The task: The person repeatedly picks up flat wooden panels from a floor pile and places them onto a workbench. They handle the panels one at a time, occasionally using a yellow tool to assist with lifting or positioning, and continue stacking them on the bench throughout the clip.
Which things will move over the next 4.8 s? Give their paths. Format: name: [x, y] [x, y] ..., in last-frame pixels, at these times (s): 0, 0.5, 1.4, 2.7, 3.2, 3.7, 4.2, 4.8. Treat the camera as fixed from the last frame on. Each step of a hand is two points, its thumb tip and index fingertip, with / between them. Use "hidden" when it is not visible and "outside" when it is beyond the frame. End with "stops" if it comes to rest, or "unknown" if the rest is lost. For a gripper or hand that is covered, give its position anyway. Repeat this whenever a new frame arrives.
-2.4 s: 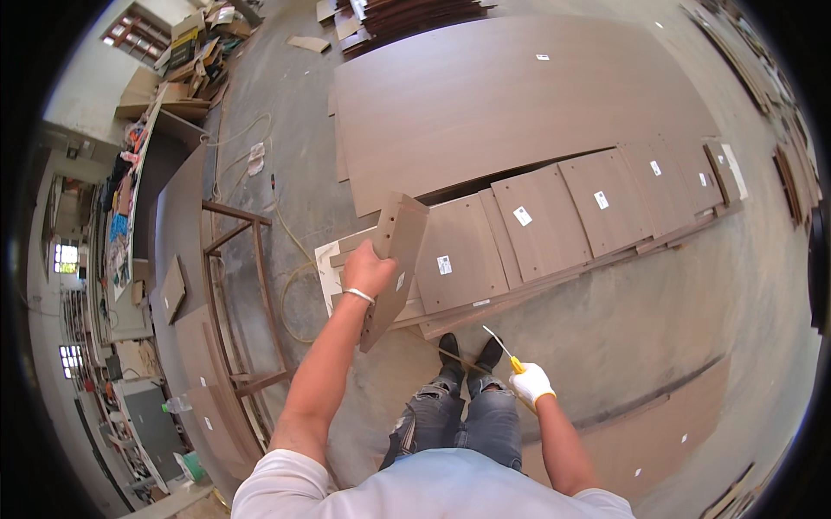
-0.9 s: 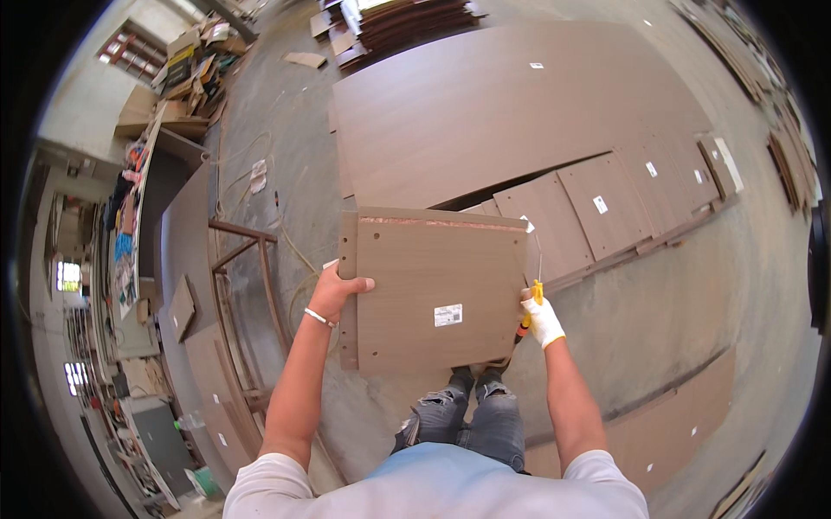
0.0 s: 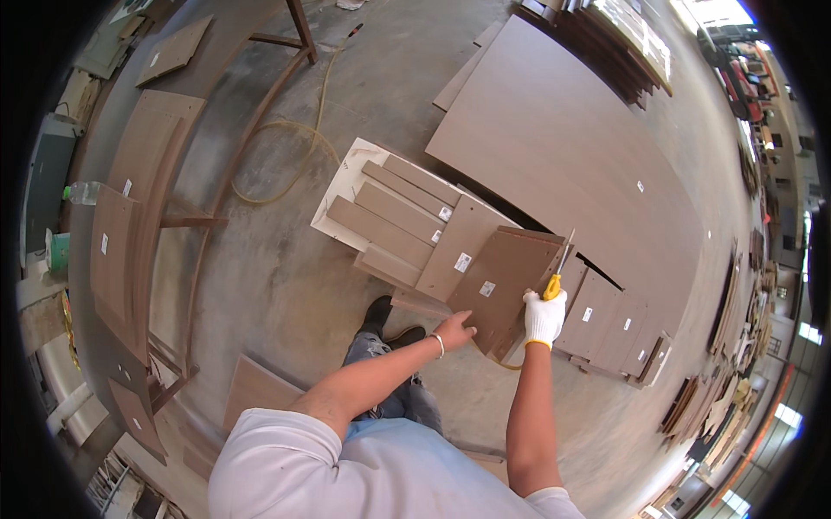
yellow air blow gun: [553, 285] [553, 293] [529, 337] [526, 332] [480, 346] [462, 349] [472, 347] [467, 330]
brown drilled wooden panels: [506, 288] [503, 278] [587, 334] [568, 331] [505, 448] [453, 447] [400, 401] [297, 497]
left hand: [476, 327]/[470, 309] [535, 314]/[516, 268] [481, 271]/[478, 249] [452, 292]/[456, 272] [389, 347]/[401, 340] [368, 355]/[369, 340] [308, 329]/[302, 330] [252, 363]/[225, 353]
right hand: [533, 293]/[554, 291] [536, 290]/[535, 293] [517, 350]/[513, 352] [514, 350]/[509, 349] [488, 360]/[485, 356] [487, 351]/[488, 344] [465, 367]/[468, 362] [466, 343]/[465, 338]

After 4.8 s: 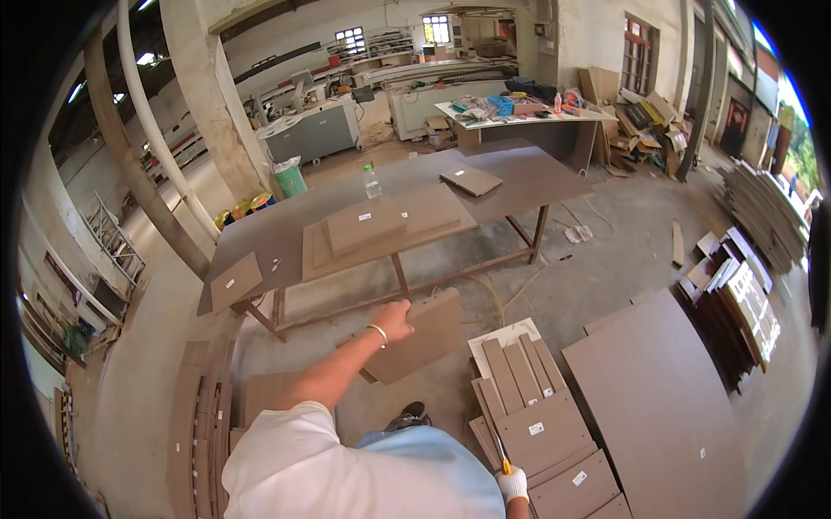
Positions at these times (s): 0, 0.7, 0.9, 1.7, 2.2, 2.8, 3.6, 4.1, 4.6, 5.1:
yellow air blow gun: [506, 466] [473, 401] [459, 421] [413, 456] [458, 459] [447, 495] [449, 485] [461, 504] [454, 496] [444, 497]
brown drilled wooden panels: [413, 337] [358, 184] [351, 193] [363, 218] [388, 237] stops
brown drilled wooden panels: [578, 493] [578, 493] [578, 493] [578, 493] [578, 493] [578, 493] [548, 456] [540, 445] [543, 434] [542, 435]
left hand: [410, 330]/[404, 312] [348, 202]/[355, 195] [335, 221]/[342, 215] [335, 245]/[326, 235] [426, 399]/[433, 393] [530, 469]/[552, 459] [487, 433]/[514, 427] [503, 430]/[507, 406] [507, 423]/[499, 405] [503, 420]/[503, 398]
right hand: [498, 472]/[499, 472] [461, 409]/[460, 410] [447, 424]/[450, 429] [406, 461]/[407, 465] [443, 465]/[449, 464] [444, 496]/[438, 497] [445, 486]/[443, 491] [457, 501]/[455, 503] [450, 494]/[449, 496] [442, 495]/[441, 498]

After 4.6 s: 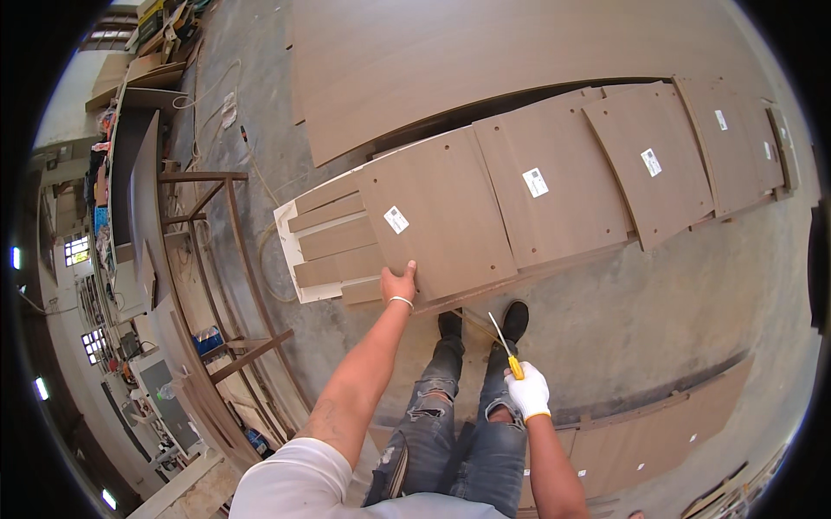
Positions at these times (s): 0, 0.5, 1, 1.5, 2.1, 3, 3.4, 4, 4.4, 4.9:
yellow air blow gun: [515, 367] [514, 381] [511, 384] [492, 383] [490, 380] [498, 382] [499, 367] [459, 282] [508, 317] [520, 375]
brown drilled wooden panels: [436, 217] [441, 215] [438, 215] [436, 217] [378, 235] [398, 242] [390, 239] [401, 262] [361, 286] [327, 275]
left hand: [415, 263]/[389, 268] [412, 265]/[381, 259] [413, 278]/[402, 274] [407, 278]/[407, 281] [376, 298]/[398, 303] [430, 287]/[438, 297] [406, 288]/[414, 288] [394, 309]/[411, 304] [359, 324]/[359, 317] [315, 278]/[298, 260]
right hand: [510, 375]/[513, 373] [509, 386]/[514, 384] [503, 391]/[510, 389] [490, 392]/[492, 389] [489, 388]/[492, 386] [493, 390]/[498, 386] [493, 375]/[500, 374] [473, 297]/[482, 298] [510, 330]/[518, 333] [524, 390]/[525, 387]

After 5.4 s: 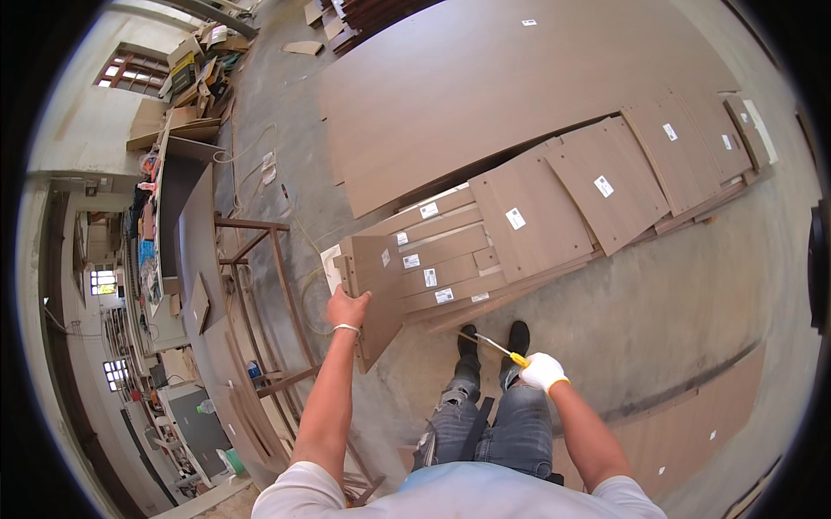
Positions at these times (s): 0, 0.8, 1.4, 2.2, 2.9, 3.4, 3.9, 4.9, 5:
yellow air blow gun: [518, 359] [525, 277] [406, 267] [529, 295] [505, 332] [519, 337] [461, 285] [411, 365] [400, 379]
brown drilled wooden panels: [374, 296] [393, 311] [379, 282] [348, 276] [350, 287] [365, 277] [358, 290] [292, 446] [286, 464]
left hand: [368, 293]/[350, 289] [370, 322]/[373, 307] [426, 308]/[425, 302] [391, 282]/[377, 279] [369, 299]/[353, 297] [381, 305]/[367, 296] [375, 308]/[363, 304] [325, 431]/[322, 436] [322, 447]/[314, 451]
right hand: [523, 371]/[525, 371] [509, 292]/[511, 285] [402, 286]/[413, 254] [524, 315]/[525, 302] [510, 340]/[515, 340] [522, 348]/[524, 345] [470, 294]/[481, 294] [422, 374]/[427, 365] [412, 385]/[418, 376]

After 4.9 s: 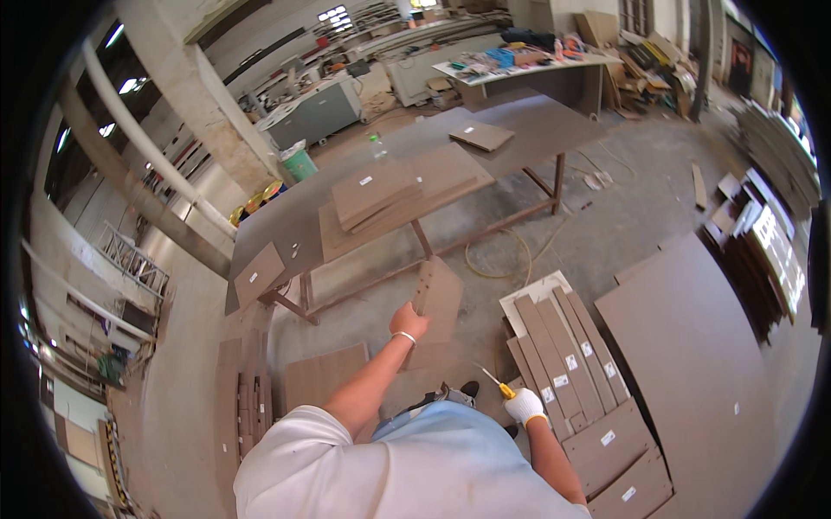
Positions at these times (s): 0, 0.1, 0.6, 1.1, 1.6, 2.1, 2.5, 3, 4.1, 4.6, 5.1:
yellow air blow gun: [506, 391] [494, 385] [485, 353] [442, 349] [448, 353] [448, 402] [456, 455] [473, 515] outside outside outside
brown drilled wooden panels: [435, 309] [416, 307] [347, 168] [328, 145] [346, 182] [363, 194] [388, 212] stops
brown drilled wooden panels: [631, 494] [631, 494] [631, 494] [631, 494] [631, 494] [631, 494] [631, 494] [631, 494] [615, 449] stops
left hand: [424, 317]/[414, 312] [408, 318]/[401, 308] [368, 197]/[368, 182] [340, 181]/[344, 172] [327, 221]/[321, 226] [334, 214]/[330, 219] [448, 336]/[449, 335] [556, 458]/[553, 456] [559, 431]/[554, 422] [562, 441]/[548, 424] [551, 444]/[539, 433]
right hand: [503, 403]/[506, 403] [494, 397]/[497, 398] [480, 362]/[484, 363] [433, 353]/[436, 356] [436, 359]/[437, 359] [431, 399]/[439, 406] [439, 451]/[452, 443] [470, 506]/[467, 505] outside outside outside

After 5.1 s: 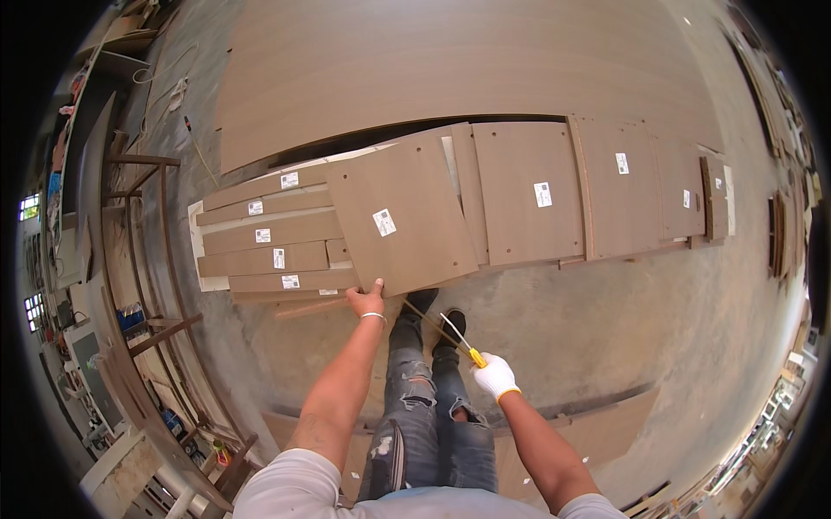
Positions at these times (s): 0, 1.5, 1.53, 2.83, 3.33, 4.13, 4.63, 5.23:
yellow air blow gun: [476, 358] [430, 355] [430, 354] [392, 303] [371, 269] [212, 281] [314, 324] [328, 353]
brown drilled wooden panels: [401, 218] [213, 313] [216, 302] [231, 314] [221, 349] [174, 282] [190, 304] [189, 321]
left hand: [379, 279]/[360, 287] [261, 312]/[246, 296] [261, 307]/[247, 290] [232, 294]/[216, 285] [203, 310]/[211, 295] [223, 284]/[244, 281] [225, 280]/[222, 274] [218, 292]/[205, 289]
right hand: [472, 364]/[477, 365] [441, 369]/[444, 365] [439, 368]/[442, 364] [392, 325]/[400, 331] [345, 284]/[352, 269] [209, 293]/[229, 286] [320, 346]/[328, 340] [339, 369]/[350, 365]

